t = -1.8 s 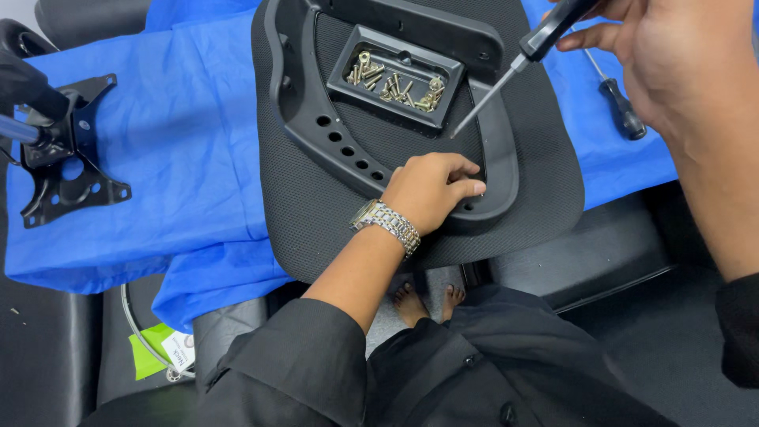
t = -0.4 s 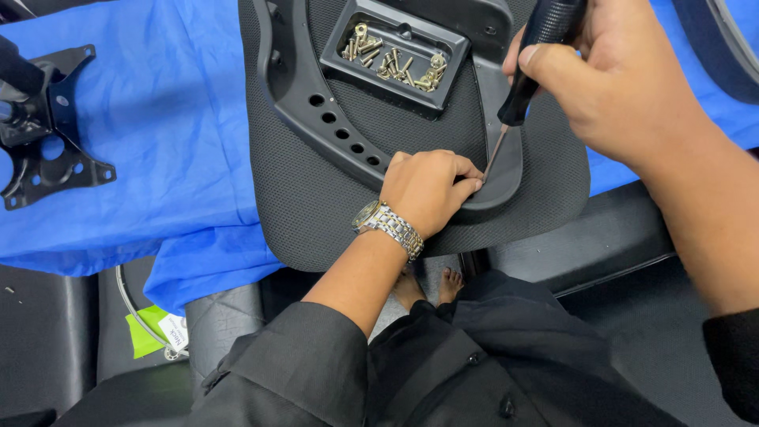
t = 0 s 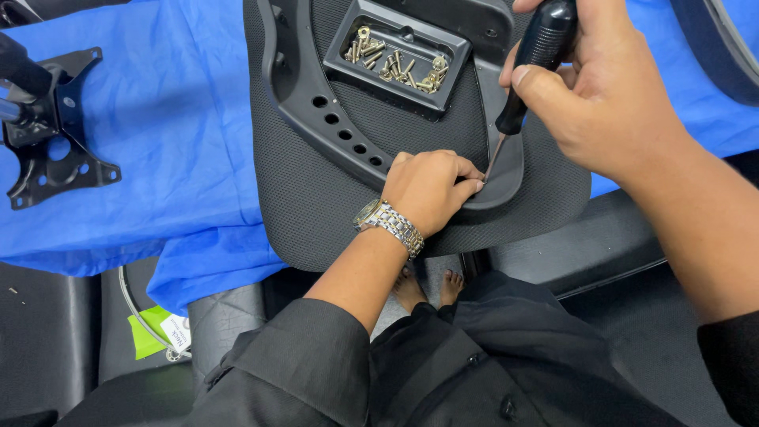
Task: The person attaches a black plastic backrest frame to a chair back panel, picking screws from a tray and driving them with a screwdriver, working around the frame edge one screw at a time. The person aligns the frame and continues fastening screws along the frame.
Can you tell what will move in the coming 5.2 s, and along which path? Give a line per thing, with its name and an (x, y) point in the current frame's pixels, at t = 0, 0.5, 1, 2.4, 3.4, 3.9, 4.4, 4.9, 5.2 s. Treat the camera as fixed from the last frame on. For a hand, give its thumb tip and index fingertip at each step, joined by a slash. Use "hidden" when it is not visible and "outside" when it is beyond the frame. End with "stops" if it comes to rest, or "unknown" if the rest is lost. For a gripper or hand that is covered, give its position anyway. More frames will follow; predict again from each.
large black-handled screwdriver: (516, 107) (506, 116) (503, 126) (543, 149) (499, 131) (490, 128) (495, 131) stops
black plastic chair frame with holes: (384, 89) (384, 89) (381, 90) (384, 85) (378, 71) (375, 70) (377, 67) stops
small metal screw: (485, 181) (481, 181) (476, 183) (481, 179) (447, 165) (441, 165) (441, 164) (473, 193) (476, 197)
left hand: (479, 185)/(476, 184) (479, 186)/(476, 182) (491, 201)/(466, 194) (487, 197)/(465, 194) (449, 179)/(435, 175) (423, 167)/(435, 169) (446, 181)/(432, 166) (458, 201)/(431, 166) (459, 200)/(431, 168)
right hand: (523, 71)/(525, 6) (502, 91)/(518, 19) (499, 105)/(510, 41) (585, 99)/(541, 74) (501, 91)/(488, 45) (497, 85)/(497, 43) (524, 109)/(494, 67) (538, 109)/(475, 76) (518, 120)/(468, 63)

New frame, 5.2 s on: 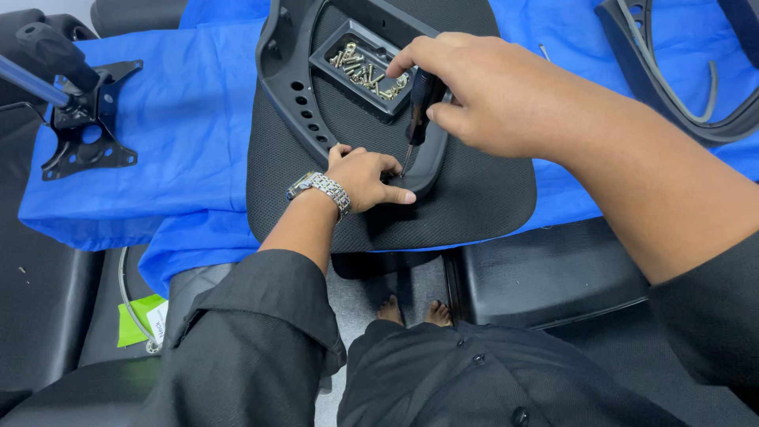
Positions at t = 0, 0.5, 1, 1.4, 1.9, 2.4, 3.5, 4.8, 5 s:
large black-handled screwdriver: (417, 126) (416, 128) (406, 130) (400, 132) (400, 131) (402, 138) (386, 133) (401, 137) (401, 137)
small metal screw: (402, 177) (400, 176) (389, 174) (377, 172) (377, 174) (376, 177) (365, 179) (376, 182) (378, 182)
left hand: (411, 203)/(394, 176) (411, 204)/(394, 178) (409, 203)/(395, 177) (409, 205)/(397, 183) (414, 205)/(404, 181) (416, 209)/(402, 183) (413, 211)/(400, 183) (398, 216)/(403, 182) (398, 216)/(401, 183)
right hand: (436, 114)/(396, 64) (420, 94)/(396, 51) (400, 91)/(410, 77) (411, 110)/(388, 88) (398, 91)/(405, 70) (396, 98)/(408, 89) (389, 111)/(371, 76) (411, 135)/(402, 101) (401, 130)/(407, 97)

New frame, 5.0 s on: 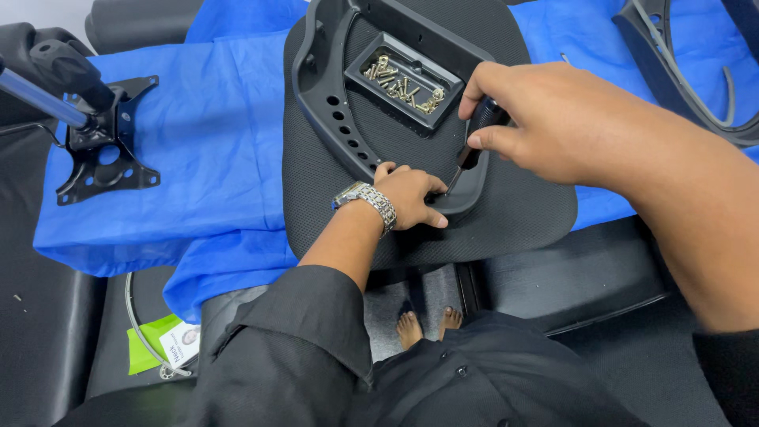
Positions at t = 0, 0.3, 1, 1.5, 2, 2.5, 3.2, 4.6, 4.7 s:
large black-handled screwdriver: (472, 148) (472, 149) (462, 203) (454, 196) (451, 202) (459, 211) (462, 225) stops
black plastic chair frame with holes: (394, 93) (396, 99) (399, 125) (399, 125) (402, 125) (402, 131) (406, 138) stops
small metal screw: (447, 195) (449, 194) (424, 234) (424, 235) (427, 236) (426, 241) (429, 252) stops
left hand: (444, 226)/(441, 192) (447, 228)/(444, 196) (431, 281)/(420, 239) (438, 279)/(418, 239) (443, 281)/(423, 243) (441, 286)/(420, 249) (442, 306)/(425, 262) stops
right hand: (474, 141)/(476, 108) (465, 136)/(483, 98) (479, 206)/(469, 165) (460, 189)/(461, 152) (454, 198)/(451, 172) (480, 224)/(463, 186) (468, 239)/(466, 201) (454, 249)/(463, 209) (467, 242)/(481, 206)

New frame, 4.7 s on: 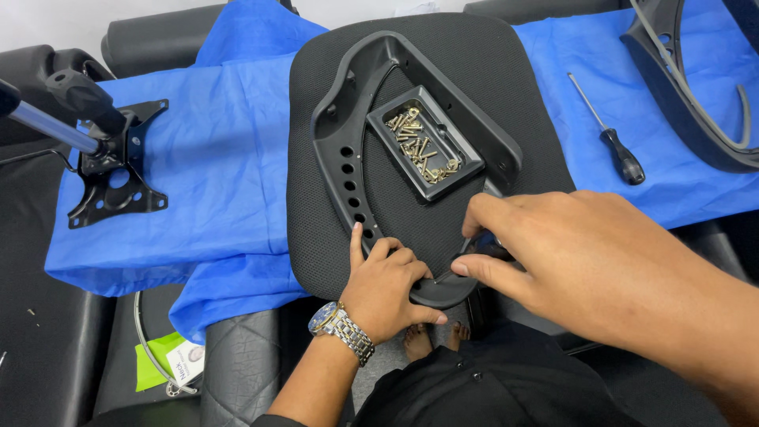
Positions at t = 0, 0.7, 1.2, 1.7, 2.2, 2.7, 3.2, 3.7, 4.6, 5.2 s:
right hand: (472, 276)/(487, 236) (473, 273)/(475, 229) (467, 275)/(463, 235) (474, 279)/(448, 235) (483, 278)/(436, 222) (468, 276)/(461, 231) (473, 265)/(489, 232) (461, 269)/(469, 234) (466, 285)/(439, 242) (463, 280)/(439, 230)

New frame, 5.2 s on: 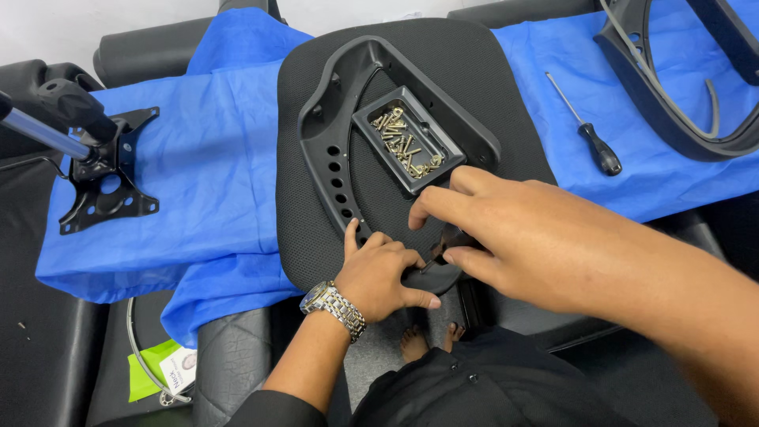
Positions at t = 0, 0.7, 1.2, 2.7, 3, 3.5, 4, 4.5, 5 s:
large black-handled screwdriver: (445, 243) (496, 89) (493, 122) (502, 176) (527, 173) (512, 167) (506, 161) (509, 161) (500, 143)
black plastic chair frame with holes: (396, 157) (396, 156) (410, 136) (431, 142) (432, 150) stops
black rectangular tray of screws: (409, 140) (409, 140) (409, 140) (409, 140) (454, 151) (445, 153) (441, 145) (446, 148) (420, 169)
left hand: (441, 310)/(417, 277) (436, 309)/(422, 274) (386, 278)/(398, 230) (358, 233)/(334, 195) (411, 199)/(403, 179) (388, 176)/(391, 174) (423, 161)/(429, 157) (432, 154)/(427, 154) (305, 149)/(308, 151)
right hand: (445, 265)/(422, 219) (548, 115)/(536, 106) (488, 164)/(508, 153) (486, 193)/(491, 217) (499, 198)/(510, 209) (490, 201)/(508, 203) (491, 194)/(507, 200) (492, 195)/(510, 199) (481, 195)/(497, 179)

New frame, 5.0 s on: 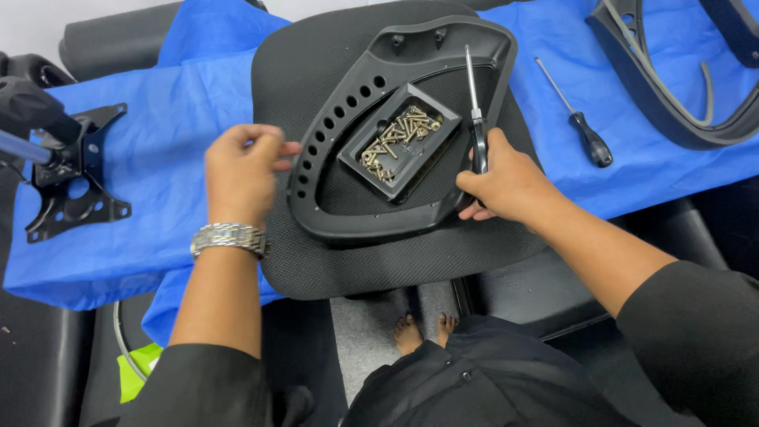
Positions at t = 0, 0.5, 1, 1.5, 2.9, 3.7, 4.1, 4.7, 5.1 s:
large black-handled screwdriver: (478, 125) (471, 133) (425, 203) (406, 229) (452, 210) (460, 178) (424, 192) (390, 197) (385, 198)
small metal screw: hidden hidden hidden (318, 211) (359, 199) (386, 209) (389, 231) (369, 229) (367, 229)
left hand: (279, 136)/(283, 138) (264, 203)/(269, 207) (304, 218)/(296, 211) (307, 205)/(319, 208) (353, 201)/(356, 198) (358, 220)/(354, 197) (389, 248)/(361, 216) (390, 237)/(365, 216) (391, 236)/(366, 215)
right hand: (459, 178)/(477, 162) (464, 180)/(480, 170) (455, 232)/(443, 203) (438, 255)/(417, 221) (486, 231)/(457, 199) (485, 163)/(490, 153) (430, 184)/(438, 161) (391, 195)/(391, 172) (384, 198)/(384, 176)

